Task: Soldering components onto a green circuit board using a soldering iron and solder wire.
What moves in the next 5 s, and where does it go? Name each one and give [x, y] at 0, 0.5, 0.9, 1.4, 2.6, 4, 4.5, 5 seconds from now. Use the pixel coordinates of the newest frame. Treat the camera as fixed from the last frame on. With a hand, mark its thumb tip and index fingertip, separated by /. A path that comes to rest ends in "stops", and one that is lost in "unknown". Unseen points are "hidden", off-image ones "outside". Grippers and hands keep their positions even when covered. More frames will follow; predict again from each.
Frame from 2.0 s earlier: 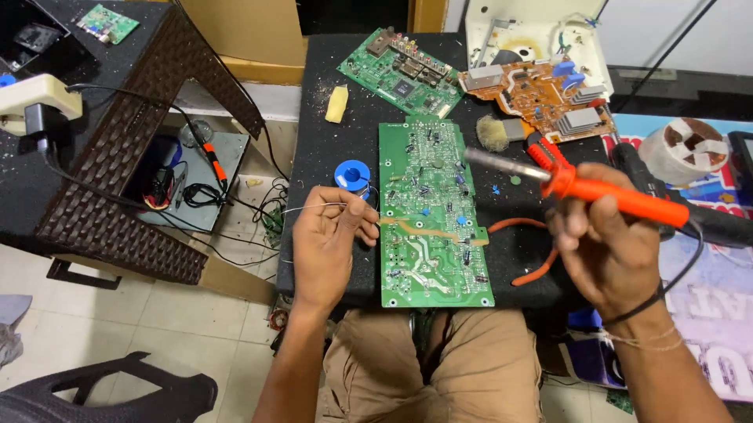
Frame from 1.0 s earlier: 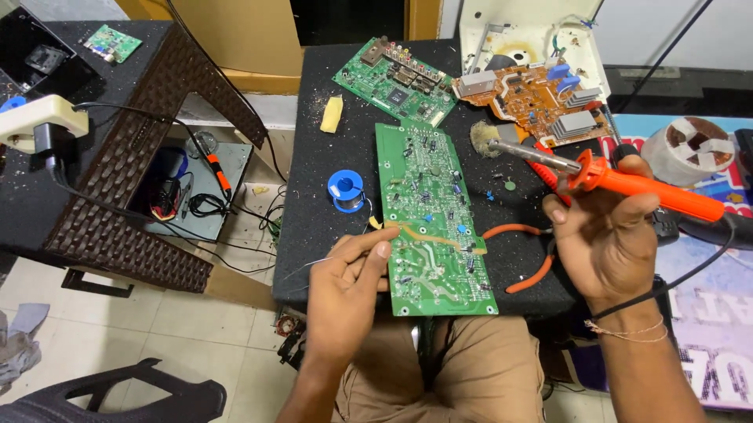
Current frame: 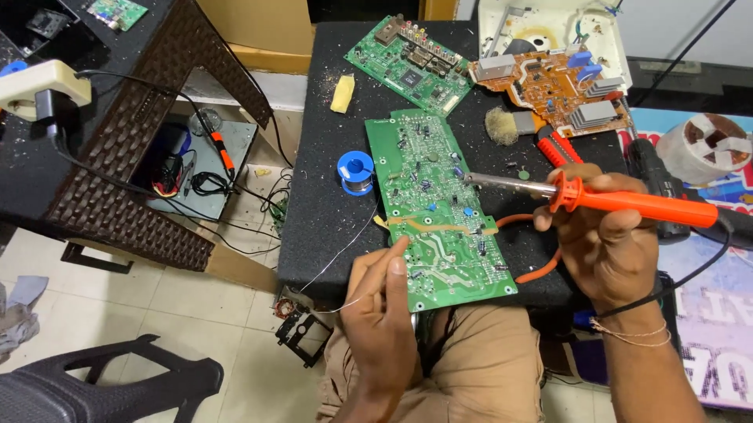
orange soldering iron: [582, 196] [637, 168] [617, 187] [614, 187] [635, 282] [604, 280] [601, 276] [596, 271]
long green circuit board: [434, 210] [453, 198] [466, 212] stops
thin silver solder wire: [324, 311] [334, 291] [361, 327] [331, 271] [372, 229] [373, 236] stops
left hand: [401, 266]/[409, 243] [429, 254]/[431, 224] [468, 284]/[469, 256] [408, 237]/[421, 234] [454, 214]/[447, 214] [447, 213]/[440, 218] [443, 214]/[435, 218] [443, 213]/[431, 220]
right hand: [629, 223]/[599, 185] [685, 196]/[662, 154] [672, 213]/[642, 173] [672, 204]/[636, 177] [686, 304]/[657, 277] [642, 308]/[632, 281] [636, 301]/[631, 270] [632, 287]/[625, 263]

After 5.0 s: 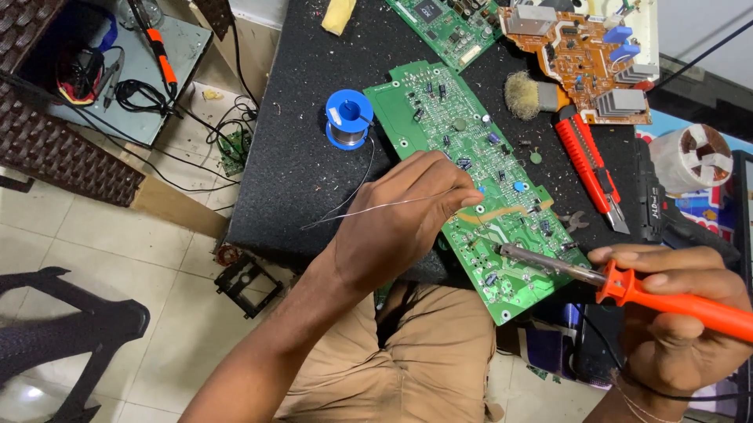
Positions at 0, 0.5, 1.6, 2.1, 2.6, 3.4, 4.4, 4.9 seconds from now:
orange soldering iron: [627, 288] [627, 288] [625, 294] [625, 296] [622, 312] [620, 307] [627, 305] [629, 308]
thin silver solder wire: [369, 209] [366, 209] [366, 215] [365, 216] [367, 224] [371, 260] stops
left hand: [475, 195]/[455, 201] [468, 192]/[454, 197] [468, 193]/[459, 199] [469, 194]/[459, 198] [473, 198]/[461, 199] [478, 225]/[476, 220] [476, 224]/[469, 219] [473, 223]/[470, 216]
right hand: [680, 319]/[657, 282] [674, 302]/[661, 285] [679, 336]/[665, 297] [672, 337]/[668, 302] [648, 337]/[672, 321] [631, 339]/[674, 333] [646, 335]/[695, 324] [648, 336]/[697, 325]

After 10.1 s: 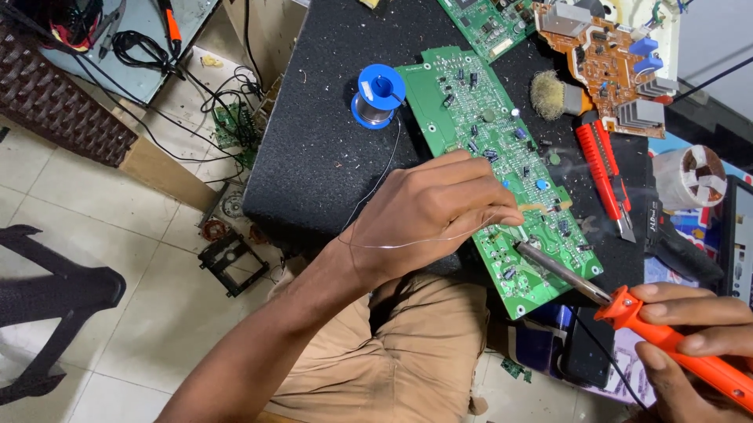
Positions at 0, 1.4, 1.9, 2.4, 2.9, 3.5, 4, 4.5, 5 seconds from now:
thin silver solder wire: [393, 247] [394, 256] [396, 259] [394, 262] [392, 264] [392, 261] [390, 266] [391, 266] [402, 235]
right hand: [646, 346]/[696, 336] [641, 349]/[691, 339] [637, 349]/[693, 343] [637, 347]/[695, 340] [631, 347]/[688, 341] [627, 342]/[682, 337] [632, 347]/[689, 341] [636, 350]/[694, 345] [628, 353]/[691, 349]

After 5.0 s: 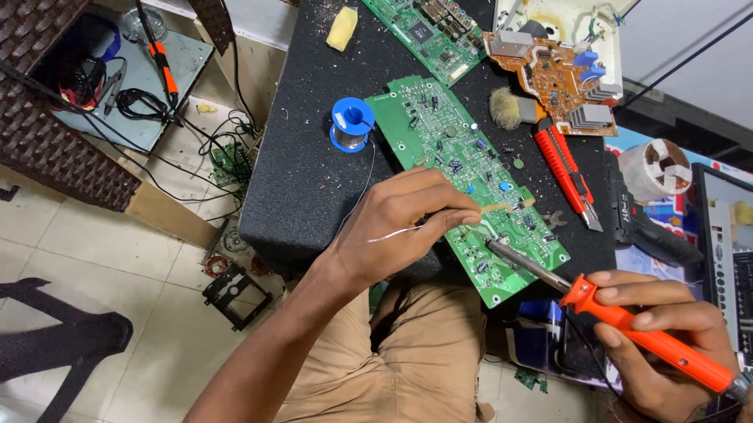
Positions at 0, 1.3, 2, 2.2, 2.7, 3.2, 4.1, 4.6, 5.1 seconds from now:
thin silver solder wire: [381, 239] [378, 253] stops
right hand: [604, 332]/[652, 319] [610, 324]/[659, 308] [606, 324]/[658, 309] [611, 321]/[665, 307] [610, 326]/[659, 310] stops

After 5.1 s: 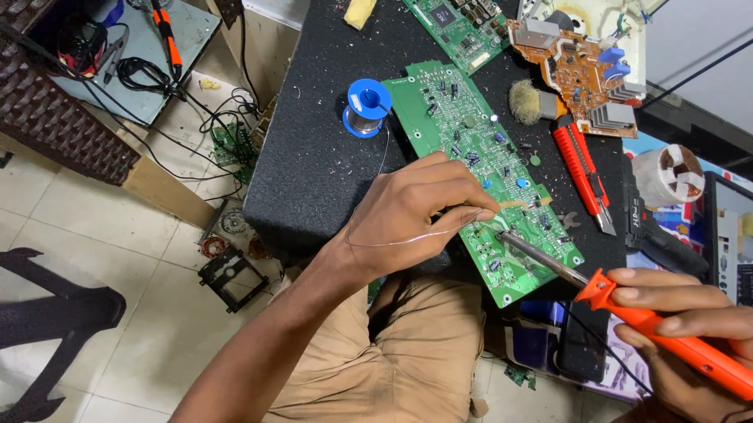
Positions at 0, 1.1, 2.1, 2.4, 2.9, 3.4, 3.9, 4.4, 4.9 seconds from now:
thin silver solder wire: [391, 243] [392, 246] [392, 245] [392, 246] [393, 249] [394, 251] [393, 254] stops

